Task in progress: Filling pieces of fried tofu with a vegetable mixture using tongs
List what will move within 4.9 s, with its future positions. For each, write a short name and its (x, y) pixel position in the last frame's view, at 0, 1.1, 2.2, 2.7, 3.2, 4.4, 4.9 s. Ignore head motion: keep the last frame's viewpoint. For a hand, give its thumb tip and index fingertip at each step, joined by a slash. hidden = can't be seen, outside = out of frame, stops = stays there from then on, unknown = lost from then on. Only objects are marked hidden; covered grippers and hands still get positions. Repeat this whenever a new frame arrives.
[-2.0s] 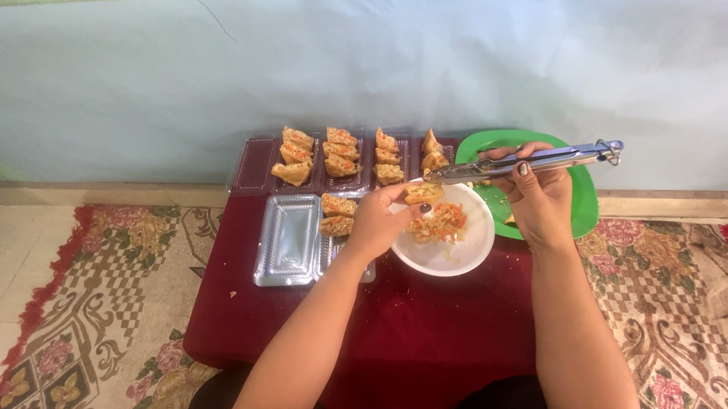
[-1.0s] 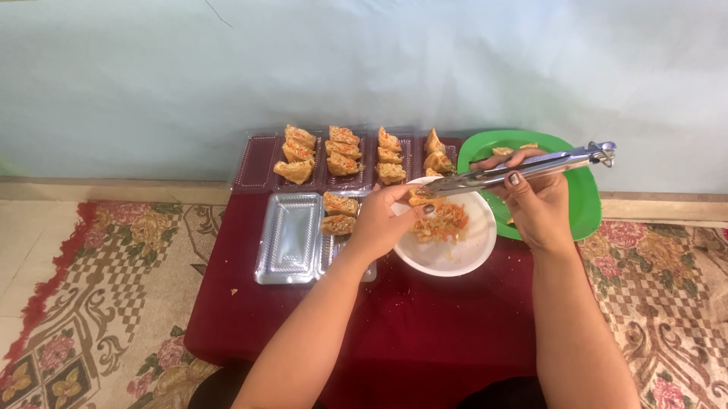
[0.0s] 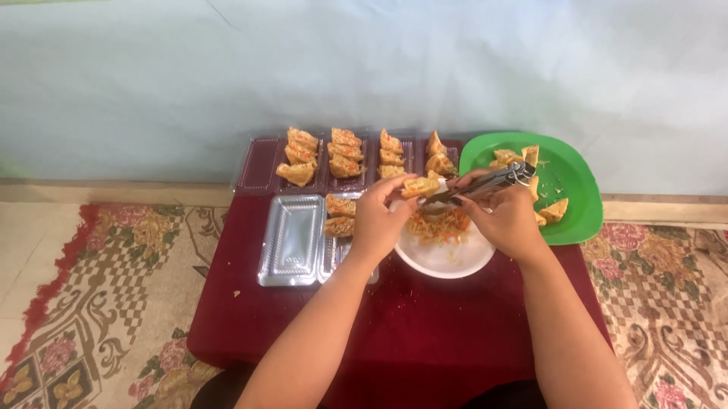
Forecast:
metal tongs: (482, 186) (500, 183) (489, 187) (496, 182) (496, 181) (547, 166) (534, 172)
fried tofu piece: (421, 186) (423, 187) (423, 186) (421, 186) (422, 187) (419, 190) (429, 199)
left hand: (421, 199)/(416, 177) (417, 201)/(418, 176) (417, 201)/(418, 175) (414, 198)/(415, 173) (415, 201)/(416, 172) (415, 205)/(403, 164) (426, 214)/(427, 185)
right hand: (452, 198)/(459, 195) (473, 192)/(480, 182) (461, 197)/(464, 187) (473, 191)/(478, 178) (475, 192)/(478, 180) (543, 161)/(549, 156) (526, 171)/(529, 164)

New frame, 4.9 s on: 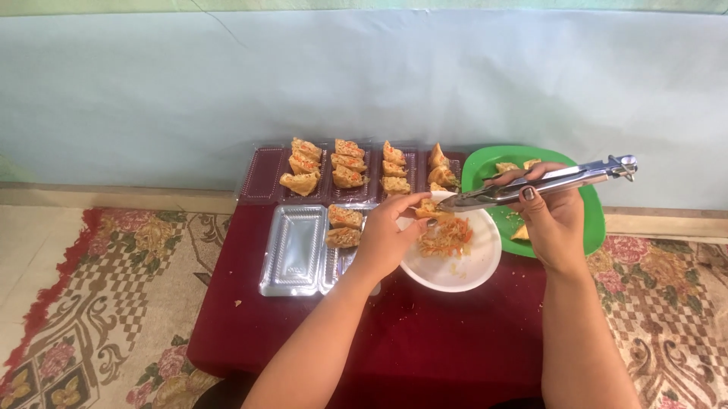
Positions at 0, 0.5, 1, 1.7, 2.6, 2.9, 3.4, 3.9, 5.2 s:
metal tongs: (537, 185) (544, 182) (528, 185) (532, 185) (527, 186) (540, 183) (538, 183) (536, 184) (521, 187)
right hand: (529, 184)/(532, 177) (540, 186)/(551, 168) (526, 182)/(528, 175) (540, 181)/(541, 175) (525, 182)/(527, 177) (547, 178)/(549, 173) (546, 178)/(547, 172) (538, 181)/(541, 176) (521, 182)/(521, 176)

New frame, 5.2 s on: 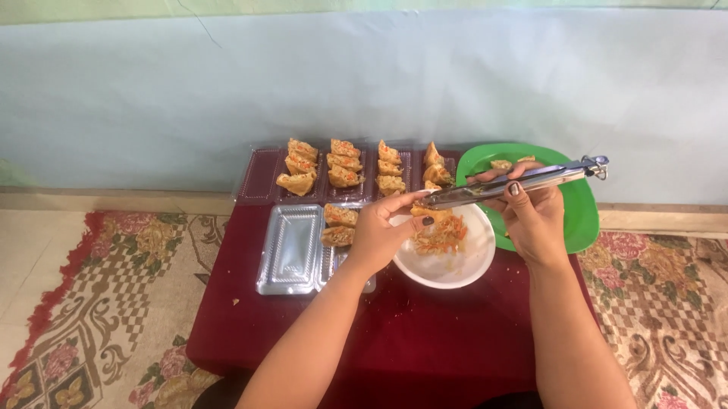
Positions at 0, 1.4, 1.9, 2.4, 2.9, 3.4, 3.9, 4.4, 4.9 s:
metal tongs: (514, 185) (535, 178) (522, 184) (513, 188) (522, 180) (516, 186) (487, 195) stops
left hand: (431, 221)/(424, 192) (429, 225)/(426, 200) (431, 225)/(426, 199) (432, 226)/(426, 192) (427, 224)/(423, 193) (428, 223)/(425, 201) (424, 215)/(422, 181) stops
right hand: (513, 180)/(514, 174) (548, 172)/(547, 166) (521, 180)/(526, 175) (513, 183)/(515, 177) (531, 174)/(531, 170) (497, 182)/(509, 177) (459, 203)/(470, 191) stops

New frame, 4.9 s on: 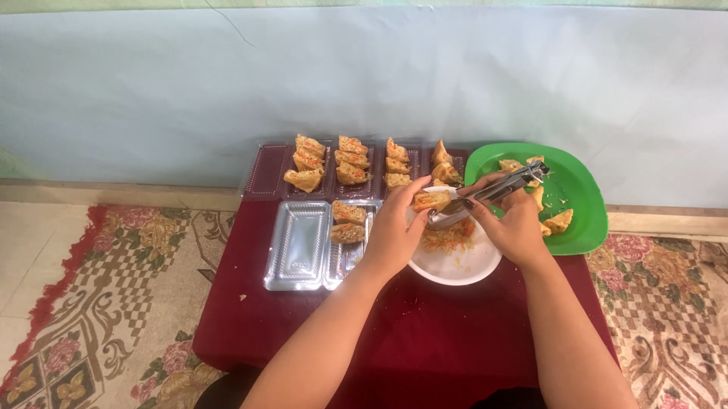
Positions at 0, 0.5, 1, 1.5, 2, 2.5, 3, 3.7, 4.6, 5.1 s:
metal tongs: (491, 192) (487, 196) (481, 199) (535, 179) (473, 214) (520, 208) (516, 210) (504, 217) (521, 211) (530, 204)
fried tofu piece: (431, 201) (431, 200) (430, 200) (425, 193) (427, 196) (431, 203) (430, 204) (430, 218) (423, 220) (435, 216)
left hand: (428, 210)/(431, 174) (428, 209)/(430, 174) (427, 210)/(431, 176) (420, 206)/(424, 172) (424, 207)/(428, 181) (439, 220)/(434, 195) (435, 226)/(431, 191) (446, 240)/(433, 199) (436, 237)/(428, 201) (442, 241)/(433, 192)
right hand: (464, 203)/(475, 188) (460, 207)/(472, 191) (452, 216)/(461, 196) (483, 183)/(500, 179) (447, 223)/(454, 224) (481, 202)/(501, 203) (474, 205)/(495, 203) (461, 212)/(477, 208) (499, 204)/(513, 199) (517, 194)/(526, 193)

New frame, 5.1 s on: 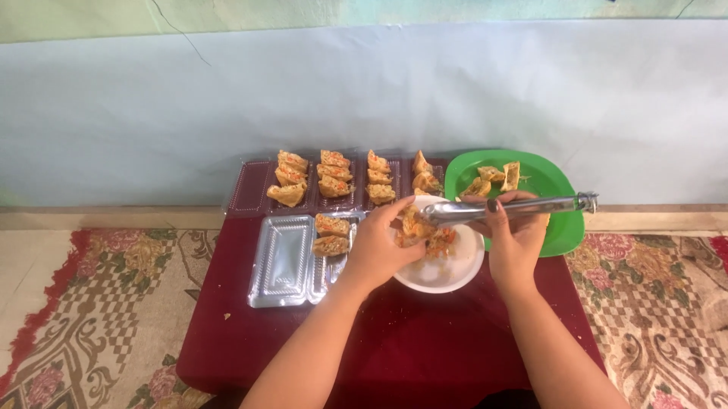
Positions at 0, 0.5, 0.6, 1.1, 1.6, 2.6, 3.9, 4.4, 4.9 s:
metal tongs: (507, 208) (512, 204) (510, 206) (507, 202) (522, 203) (514, 204) (507, 207) (506, 209) (515, 207)
left hand: (425, 247)/(414, 200) (421, 242)/(412, 199) (423, 242)/(412, 201) (422, 246)/(418, 209) (419, 238)/(414, 210) (421, 239)/(413, 214) (419, 239)/(411, 217) stops
right hand: (493, 198)/(503, 197) (512, 194)/(517, 193) (510, 194)/(514, 193) (515, 190)/(516, 191) (530, 197)/(531, 190) (516, 202)/(518, 193) (503, 204)/(507, 196) (495, 207)/(502, 200) (511, 204)/(515, 198)

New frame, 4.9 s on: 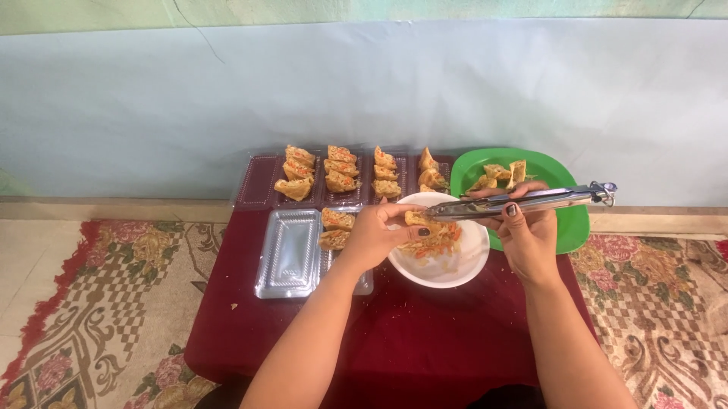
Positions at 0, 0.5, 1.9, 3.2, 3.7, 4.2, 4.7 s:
metal tongs: (519, 203) (505, 208) (465, 219) (475, 218) (493, 209) (518, 200) (517, 204)
fried tofu piece: (421, 220) (415, 222) (407, 207) (412, 205) (410, 203) (419, 211) (420, 213)
left hand: (424, 236)/(420, 215) (423, 235)/(420, 215) (413, 219)/(409, 198) (417, 216)/(409, 196) (416, 214)/(404, 187) (423, 225)/(416, 195) (426, 228)/(416, 193)
right hand: (516, 200)/(520, 195) (489, 207)/(495, 199) (438, 234)/(442, 228) (442, 239)/(453, 216) (457, 220)/(464, 211) (505, 197)/(513, 192) (508, 200)/(512, 192)

